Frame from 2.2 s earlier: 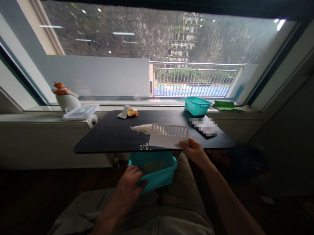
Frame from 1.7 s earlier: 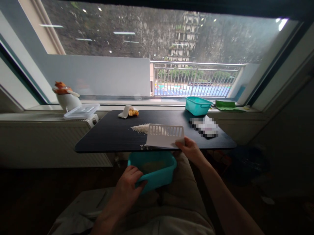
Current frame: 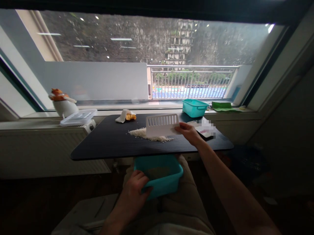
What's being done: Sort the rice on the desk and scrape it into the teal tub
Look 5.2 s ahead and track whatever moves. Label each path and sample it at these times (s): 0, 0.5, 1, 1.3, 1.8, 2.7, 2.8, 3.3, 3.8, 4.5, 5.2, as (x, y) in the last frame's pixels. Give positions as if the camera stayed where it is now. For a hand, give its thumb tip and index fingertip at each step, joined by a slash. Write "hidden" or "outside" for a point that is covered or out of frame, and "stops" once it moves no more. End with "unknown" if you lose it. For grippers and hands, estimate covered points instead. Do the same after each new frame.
white slotted plastic scraper: (163, 125) (160, 129) (158, 132) (157, 135) (156, 131) (155, 135) (155, 136) (163, 133) (160, 136) (169, 134) (178, 132)
pile of white rice: (158, 138) (158, 140) (158, 141) (158, 145) (158, 146) (157, 146) stops
left hand: (150, 186)/(147, 193) (151, 186)/(151, 191) (152, 181)/(152, 186) (153, 181)/(152, 186) (152, 182)/(151, 187) (152, 183)/(151, 188) (152, 182)/(151, 188) (152, 182)/(151, 187) (154, 183)/(153, 188) (150, 181)/(149, 186) (153, 183)/(152, 188)

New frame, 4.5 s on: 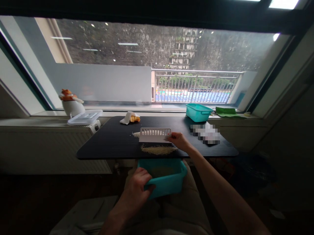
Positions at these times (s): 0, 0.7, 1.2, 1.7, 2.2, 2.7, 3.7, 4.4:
white slotted plastic scraper: (173, 137) (182, 136) (187, 142) (192, 137) (204, 145) (213, 153) (202, 154) (199, 155)
teal tub with rice: (161, 176) (165, 177) (178, 176) (177, 177) (180, 178) (179, 181) (170, 179) (169, 180)
left hand: (153, 184)/(152, 189) (156, 186)/(154, 191) (166, 183)/(165, 187) (167, 185)/(165, 188) (171, 188)/(169, 192) (173, 192)/(169, 198) (163, 188)/(159, 193) (163, 189)/(157, 195)

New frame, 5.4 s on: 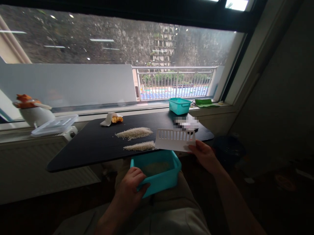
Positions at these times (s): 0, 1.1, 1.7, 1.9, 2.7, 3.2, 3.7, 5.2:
white slotted plastic scraper: (176, 140) (179, 135) (182, 137) (181, 136) (179, 137) (176, 138) (175, 140) (167, 139)
right hand: (189, 145)/(185, 143) (192, 139)/(190, 137) (194, 142)/(192, 140) (193, 141)/(191, 139) (192, 143)/(190, 140) (189, 142)/(186, 139) (186, 142)/(184, 139) (180, 142)/(177, 140)

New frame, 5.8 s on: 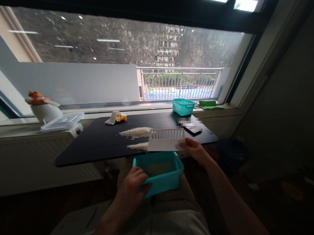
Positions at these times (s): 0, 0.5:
white slotted plastic scraper: (167, 140) (176, 139)
right hand: (180, 143)/(177, 141) (187, 142)/(185, 139)

